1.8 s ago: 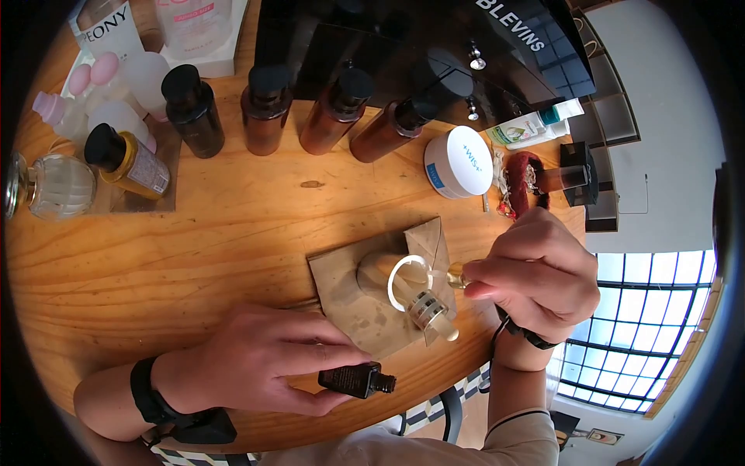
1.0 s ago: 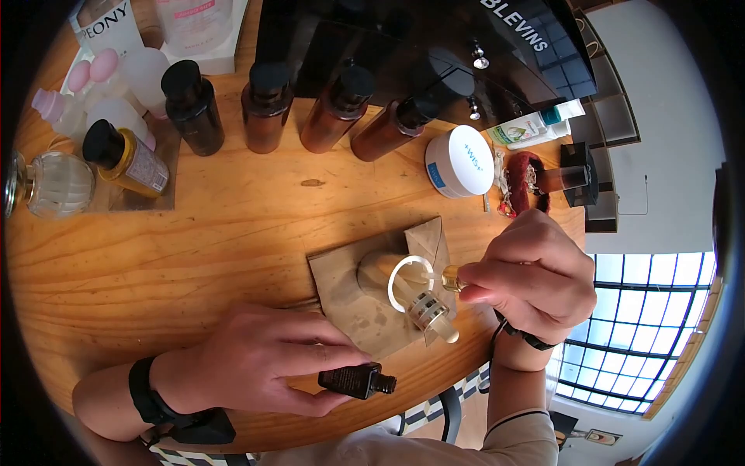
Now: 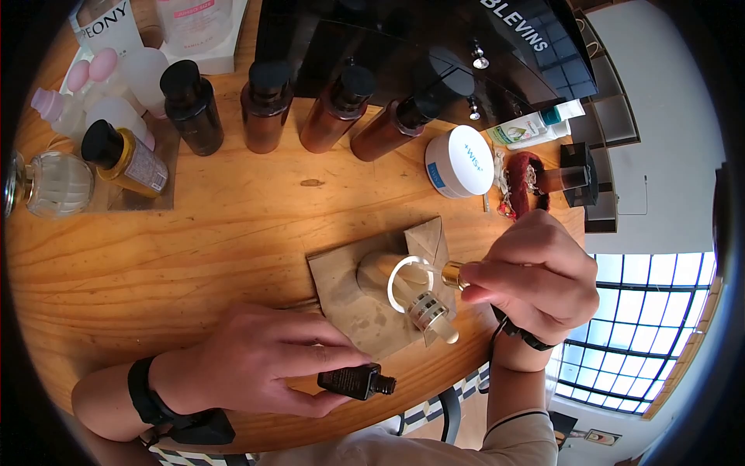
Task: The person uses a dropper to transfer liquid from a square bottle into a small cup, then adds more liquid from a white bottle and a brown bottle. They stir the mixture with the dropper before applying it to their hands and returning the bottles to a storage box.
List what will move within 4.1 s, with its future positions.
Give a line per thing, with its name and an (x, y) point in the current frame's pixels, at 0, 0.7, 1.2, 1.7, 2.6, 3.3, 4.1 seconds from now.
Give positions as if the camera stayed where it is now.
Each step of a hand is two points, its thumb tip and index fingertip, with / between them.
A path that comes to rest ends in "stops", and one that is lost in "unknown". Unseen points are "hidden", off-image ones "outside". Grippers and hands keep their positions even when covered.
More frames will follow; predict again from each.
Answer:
gold-collared dropper cap: (453, 275) (433, 276) (428, 279) (427, 273) (442, 286) (424, 280) (411, 280)
right hand: (450, 307)/(470, 273) (437, 299)/(452, 267) (441, 305)/(447, 277) (442, 300)/(447, 268) (447, 315)/(459, 280) (437, 308)/(440, 279) (440, 317)/(428, 279)

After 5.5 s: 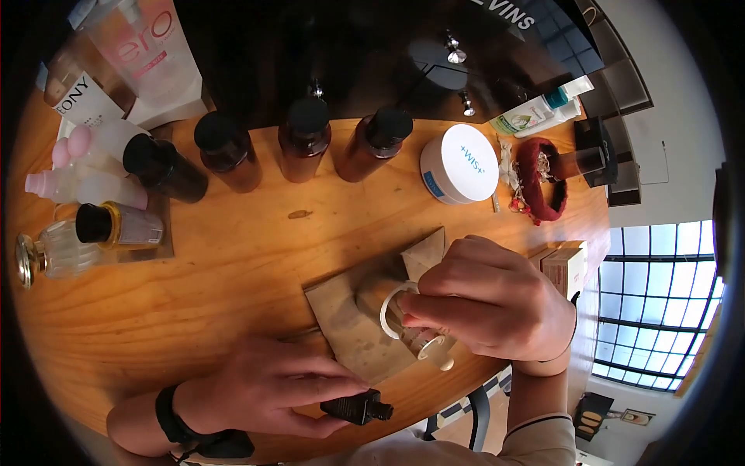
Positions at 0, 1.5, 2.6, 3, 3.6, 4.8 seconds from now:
small dark square bottle: (353, 407) (354, 406) (354, 405) (354, 406) (353, 406) (344, 372)
gold-collared dropper cap: (402, 304) (417, 301) (439, 312) (435, 311) (438, 319) (419, 419)
left hand: (343, 415)/(361, 389) (342, 412)/(362, 389) (344, 415)/(363, 390) (344, 415)/(364, 390) (344, 415)/(363, 391) (338, 392)/(349, 357)
right hand: (435, 334)/(426, 307) (443, 339)/(435, 299) (453, 345)/(452, 304) (449, 344)/(448, 303) (448, 347)/(450, 311) (435, 422)/(451, 417)

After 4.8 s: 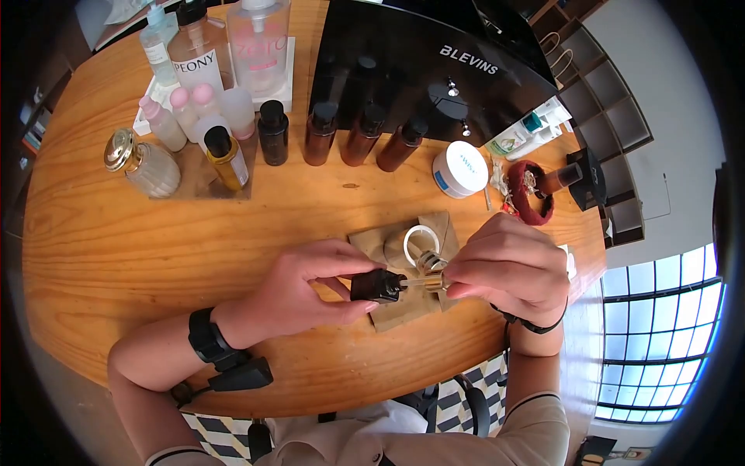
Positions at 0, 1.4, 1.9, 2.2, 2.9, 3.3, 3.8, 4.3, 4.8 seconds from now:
gold-collared dropper cap: (434, 282) (401, 286) (401, 288) (401, 288) (399, 289) stops
right hand: (446, 296)/(456, 269) (421, 301)/(425, 266) (418, 306)/(430, 271) (414, 304)/(429, 272) (404, 307)/(429, 277) (402, 307)/(431, 278) (405, 310)/(421, 272) (400, 299)/(424, 279) (398, 295)/(425, 286)

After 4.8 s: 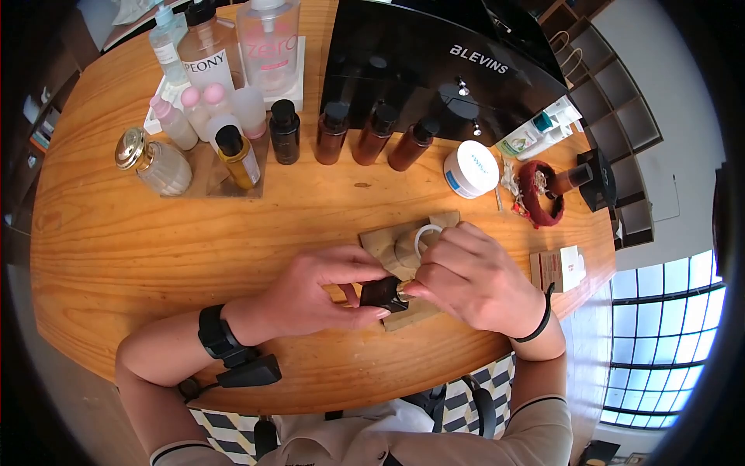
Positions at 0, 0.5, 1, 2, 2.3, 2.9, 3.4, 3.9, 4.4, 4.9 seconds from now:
small dark square bottle: (382, 295) (382, 287) (441, 276) (406, 12) (409, 8) (409, 8) (409, 8) (409, 8) hidden hidden
gold-collared dropper cap: (405, 290) (405, 280) (464, 270) outside outside outside outside outside hidden hidden
silver-collared dropper with cream bulb: hidden hidden (450, 272) (450, 272) (450, 272) (450, 272) (467, 259) (460, 244) (418, 300) (410, 294)
small paper cup with white rim: (417, 246) (417, 246) (417, 246) (417, 246) (417, 246) (417, 246) (417, 246) (420, 256) (388, 292) (394, 296)
left hand: (378, 315)/(391, 281) (378, 309)/(389, 271) (374, 300)/(390, 257) (376, 280)/(380, 290) (376, 279)/(380, 292) (376, 288)/(364, 286) (407, 289)/(413, 217) (420, 281)/(418, 223) (384, 319)/(392, 256) (347, 293)/(316, 294)
right hand: (408, 294)/(435, 286) (421, 286)/(431, 265) (484, 278)/(486, 262) outside outside (456, 303)/(460, 265) (469, 272)/(474, 250) (464, 253)/(471, 232) (424, 307)/(424, 291) (412, 305)/(414, 289)

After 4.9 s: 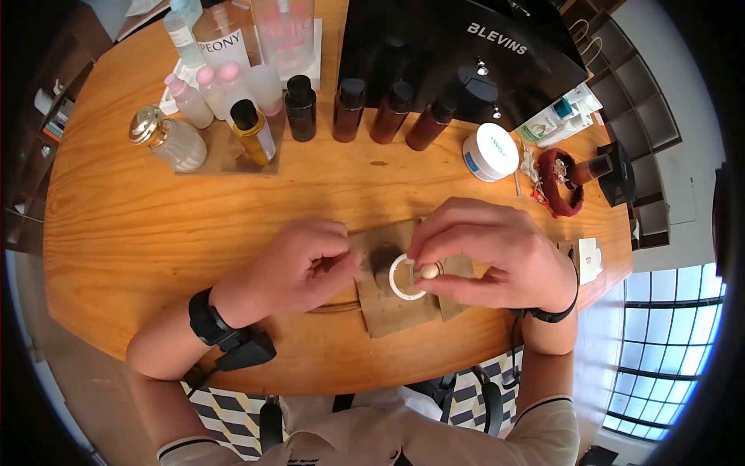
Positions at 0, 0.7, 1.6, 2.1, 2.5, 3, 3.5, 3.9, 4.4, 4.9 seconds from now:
silver-collared dropper with cream bulb: (424, 271) (422, 276) (423, 271) (421, 274) (433, 285) (433, 280) (440, 288) (437, 287) (431, 287) (440, 290)
left hand: (360, 271)/(329, 271) (351, 254)/(318, 268) (351, 255)/(318, 267) stops
right hand: (426, 284)/(428, 267) (421, 287)/(426, 267) (427, 288)/(428, 265) (433, 284)/(441, 268) (457, 293)/(455, 277) (463, 296)/(456, 281) (469, 308)/(456, 287) (465, 308)/(447, 289) (465, 306)/(448, 287) (476, 309)/(459, 290)

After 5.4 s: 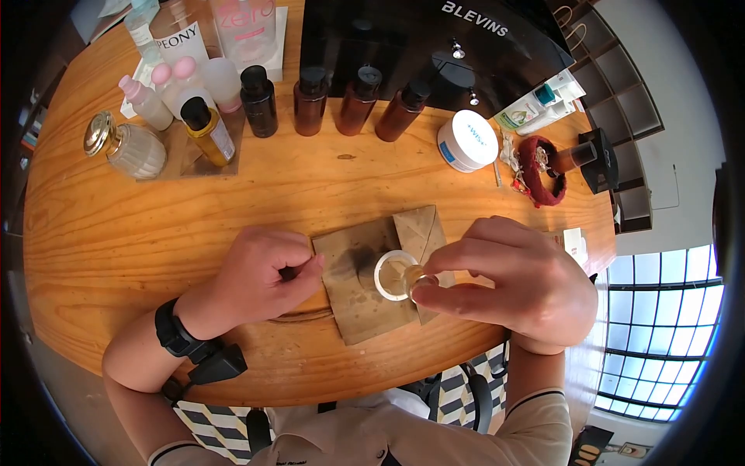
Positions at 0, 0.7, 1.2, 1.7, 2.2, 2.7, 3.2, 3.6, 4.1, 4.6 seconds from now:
silver-collared dropper with cream bulb: (424, 288) (408, 287) (409, 280) (408, 260) (421, 266) stops
right hand: (455, 311)/(432, 291) (451, 300)/(427, 283) (441, 287)/(434, 272) (427, 272)/(431, 239) (532, 209)/(546, 208) (616, 222)/(615, 228) (694, 248)/(672, 250) (713, 239)/(674, 249) (694, 167)/(684, 159) outside

